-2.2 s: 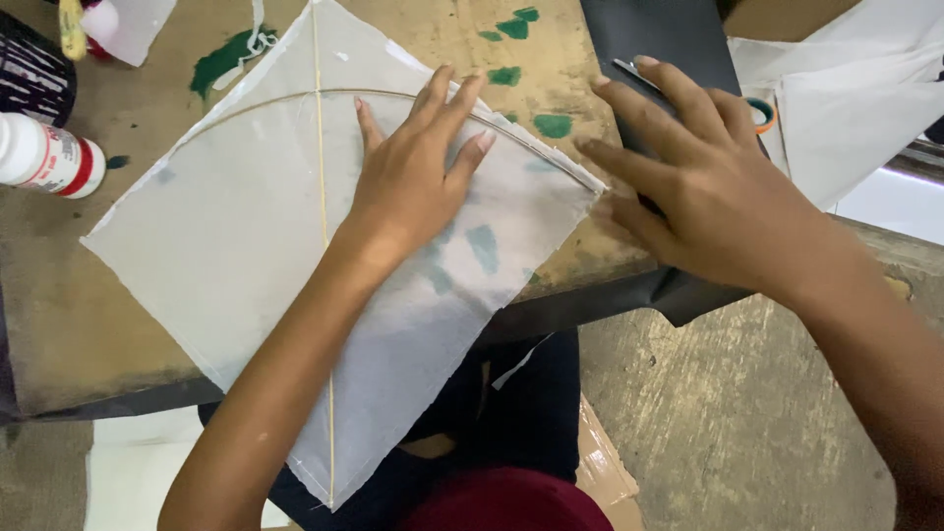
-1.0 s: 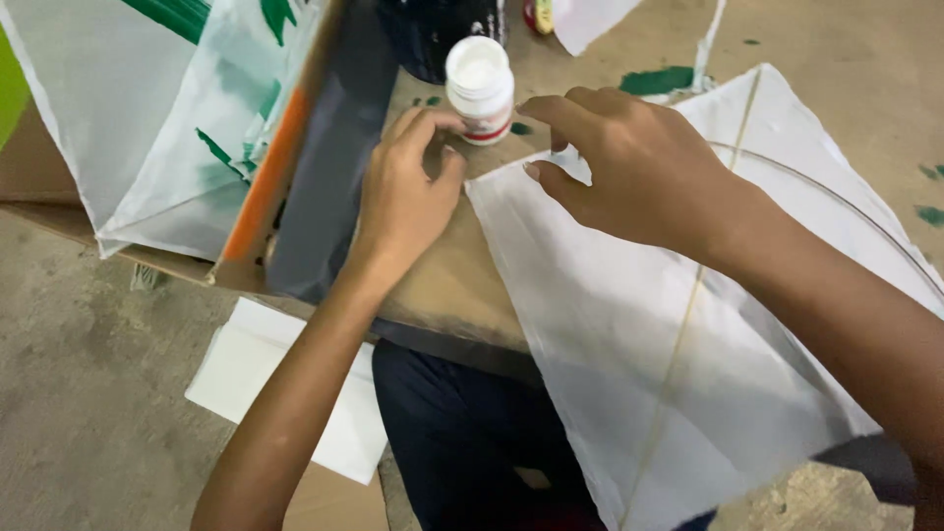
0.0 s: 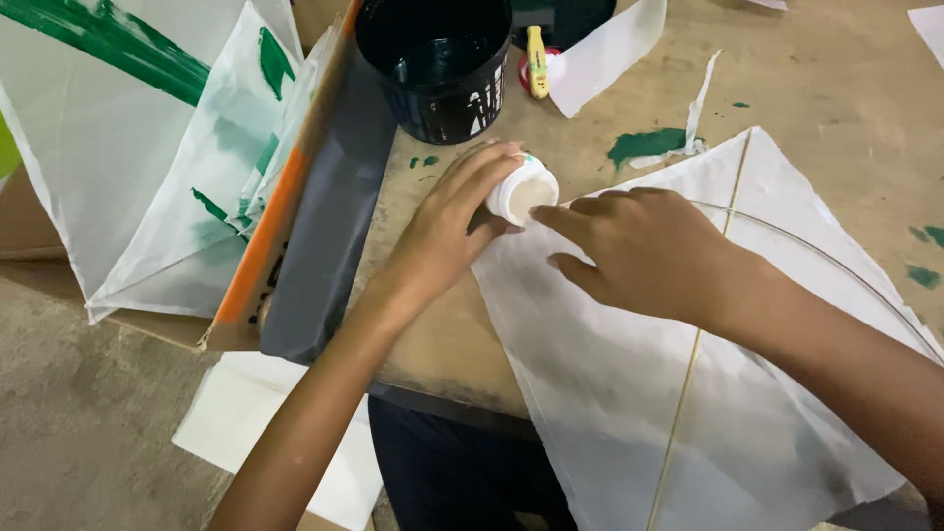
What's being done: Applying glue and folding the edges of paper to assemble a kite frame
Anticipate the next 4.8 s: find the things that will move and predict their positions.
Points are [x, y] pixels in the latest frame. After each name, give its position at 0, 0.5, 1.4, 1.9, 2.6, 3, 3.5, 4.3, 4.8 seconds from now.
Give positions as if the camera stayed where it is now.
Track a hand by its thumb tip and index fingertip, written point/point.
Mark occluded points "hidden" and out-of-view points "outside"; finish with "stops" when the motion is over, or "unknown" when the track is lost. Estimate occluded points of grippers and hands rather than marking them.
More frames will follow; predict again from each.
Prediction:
white paper kite with bamboo frame: [693, 347] [693, 347] [693, 347] [693, 347] [693, 347] [693, 347] [675, 337] [659, 330] [669, 338]
white glue bottle with red label: [519, 189] [526, 193] [540, 192] [501, 165] [476, 163] stops
left hand: [514, 223]/[523, 161] [527, 224]/[527, 169] [536, 224]/[544, 158] [510, 200]/[485, 125] [718, 242]/[729, 194] [938, 361]/outside outside outside outside
right hand: [559, 260]/[546, 218] [558, 267]/[544, 233] [630, 222]/[580, 206] [585, 250]/[554, 196] [853, 337]/[801, 274] outside outside outside outside

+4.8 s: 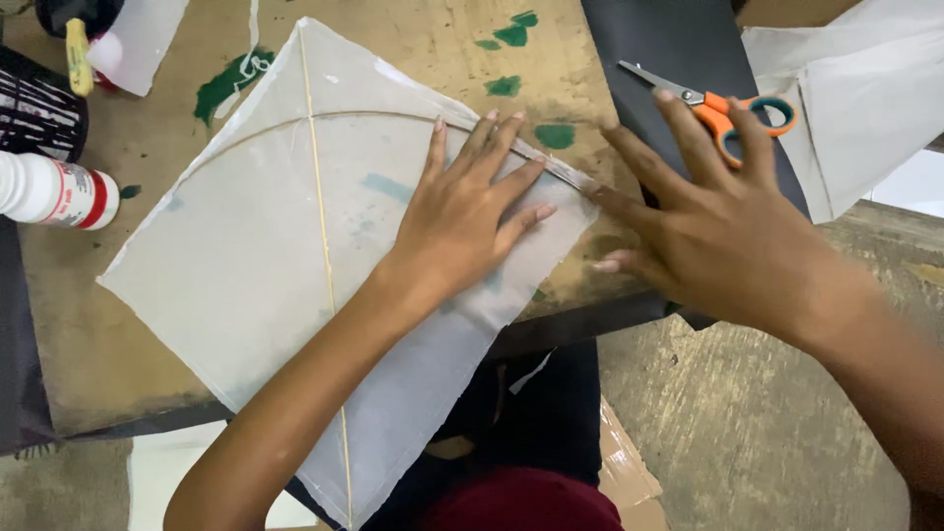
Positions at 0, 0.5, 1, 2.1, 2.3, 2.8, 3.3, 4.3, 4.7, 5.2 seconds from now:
left hand: [550, 212]/[546, 161] [550, 176]/[569, 126] [545, 192]/[551, 173] [549, 179]/[559, 177] [531, 169]/[552, 184] [542, 164]/[542, 184] [539, 192]/[540, 189] [504, 145]/[515, 153] [471, 143]/[494, 164] [445, 136]/[462, 132]
right hand: [607, 265]/[584, 180] [604, 207]/[593, 134] [605, 220]/[590, 136] [593, 218]/[591, 102] [585, 220]/[586, 109] [599, 256]/[596, 150] [597, 300]/[577, 207] [548, 221]/[529, 144] [535, 253]/[512, 168] [530, 207]/[521, 88]

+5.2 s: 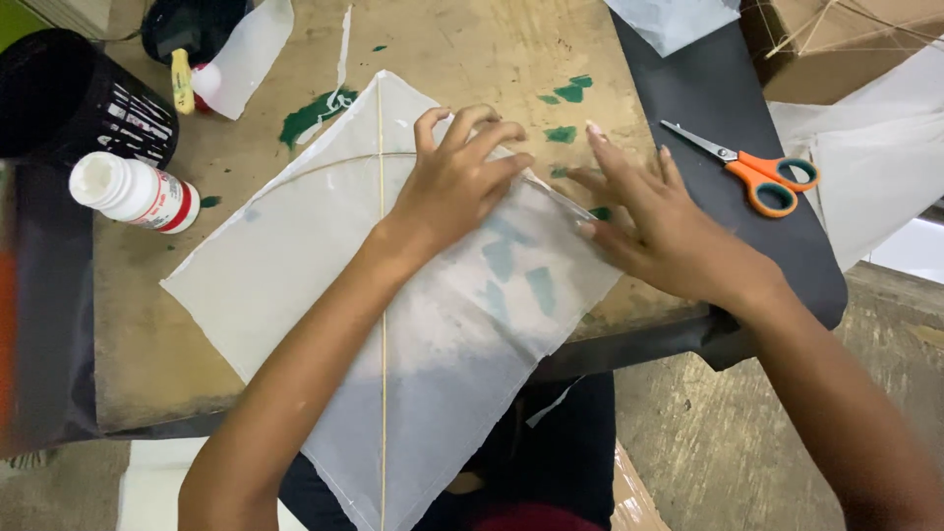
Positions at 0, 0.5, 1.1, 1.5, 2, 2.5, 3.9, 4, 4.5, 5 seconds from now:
left hand: [507, 170]/[525, 167] [532, 163]/[540, 161] [505, 152]/[508, 172] [495, 206]/[509, 178] [495, 175]/[498, 171] [511, 210]/[503, 183] [489, 164]/[486, 164] [489, 156]/[481, 161] [487, 153]/[485, 158] [483, 154]/[503, 168]
right hand: [586, 235]/[588, 133] [552, 226]/[559, 139] [551, 248]/[532, 186] [537, 287]/[518, 206] [559, 221]/[550, 132] [535, 266]/[509, 185] [540, 198]/[529, 115] [541, 198]/[528, 112] [531, 222]/[499, 169] [529, 225]/[495, 154]

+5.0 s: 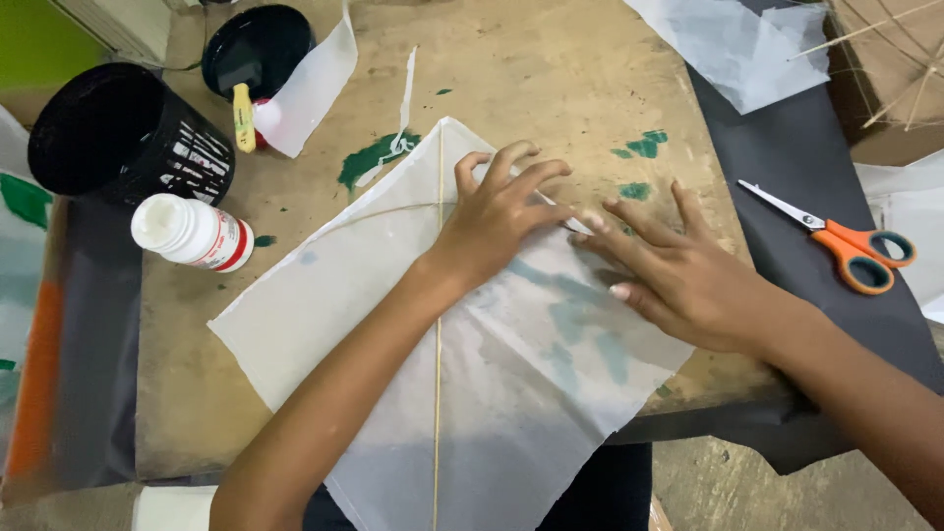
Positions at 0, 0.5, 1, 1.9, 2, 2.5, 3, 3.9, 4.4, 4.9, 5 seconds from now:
left hand: [555, 208]/[576, 223] [566, 209]/[557, 223] [524, 210]/[554, 227] [539, 236]/[537, 196] [538, 233]/[535, 196] [494, 178]/[510, 175] [511, 165]/[505, 183] [483, 178]/[493, 154] [483, 173]/[485, 169] [460, 158]/[465, 145] [454, 159]/[460, 143]
right hand: [611, 291]/[580, 217] [604, 292]/[582, 214] [623, 259]/[617, 165] [571, 280]/[549, 200] [563, 292]/[536, 217] [586, 236]/[576, 150] [546, 243]/[532, 166] [531, 205]/[523, 115] [517, 223]/[497, 152] [525, 194]/[504, 128] [517, 187]/[501, 109]

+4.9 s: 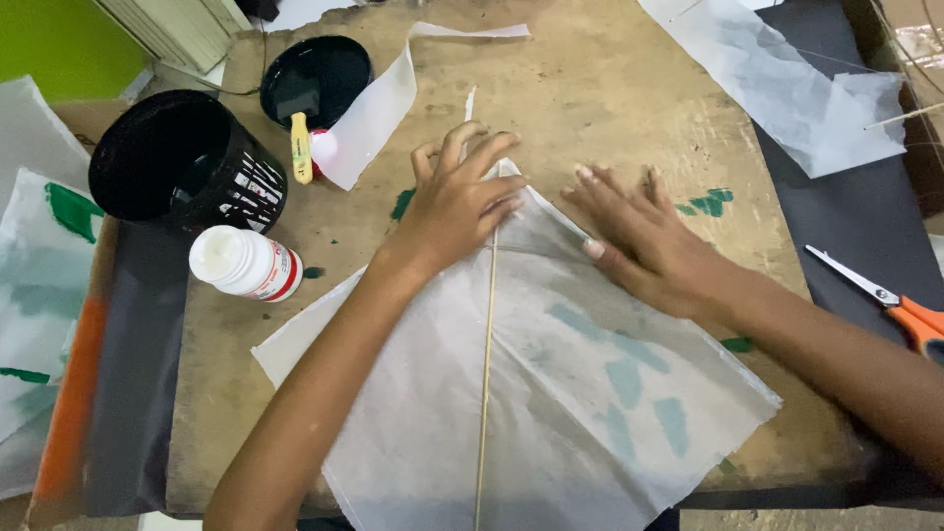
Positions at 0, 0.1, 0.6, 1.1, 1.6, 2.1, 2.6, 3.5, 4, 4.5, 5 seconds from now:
left hand: [517, 203]/[522, 190] [510, 203]/[516, 187] [516, 194]/[525, 181] [508, 190]/[506, 167] [501, 192]/[509, 164] [481, 175]/[498, 154] [478, 169]/[501, 165] [477, 172]/[494, 170] [466, 168]/[490, 163] [458, 177]/[490, 173] [472, 178]/[496, 160]
right hand: [588, 248]/[569, 179] [579, 240]/[568, 160] [544, 243]/[526, 177] [543, 241]/[524, 179] [527, 221]/[510, 152] [525, 228]/[507, 168] [525, 230]/[508, 171] [523, 236]/[507, 174] [523, 239]/[505, 173] [529, 225]/[508, 153] [525, 214]/[501, 136]

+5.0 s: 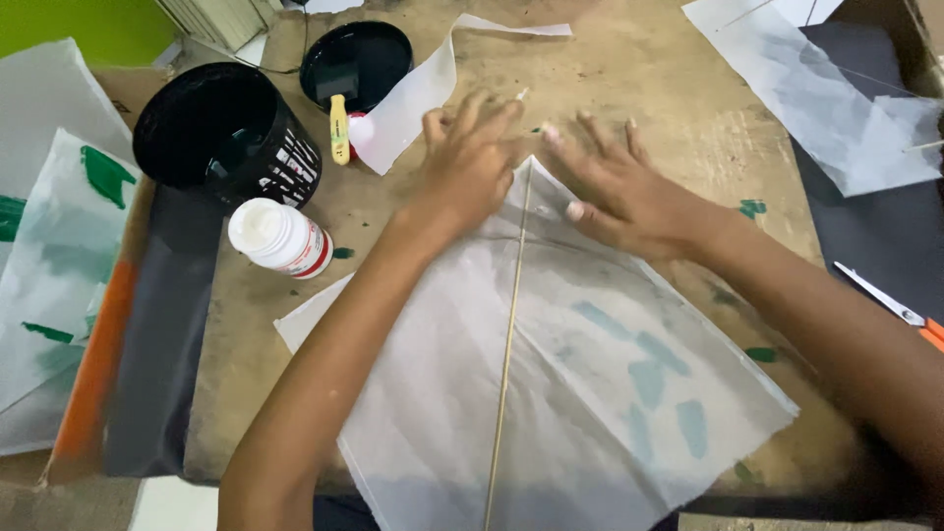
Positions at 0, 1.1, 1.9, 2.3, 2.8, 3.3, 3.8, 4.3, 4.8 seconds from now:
white paper kite with bamboo frame: [510, 351] [527, 389] [557, 303] [573, 305] [565, 298] [565, 297] [567, 303] [556, 290] [558, 293]
left hand: [508, 171]/[533, 156] [564, 362]/[561, 290] [591, 280]/[605, 215] [624, 340]/[614, 296] [657, 431]/[677, 397] [661, 423]/[665, 396] [658, 440]/[679, 400] [632, 420]/[659, 402] [649, 445]/[667, 394]
right hand: [565, 210]/[546, 131] [648, 392]/[650, 294] [774, 352]/[749, 284] [748, 401]/[715, 329] [762, 381]/[744, 289] [741, 386]/[695, 330] [722, 388]/[687, 317] [720, 384]/[691, 314] [732, 402]/[694, 328]

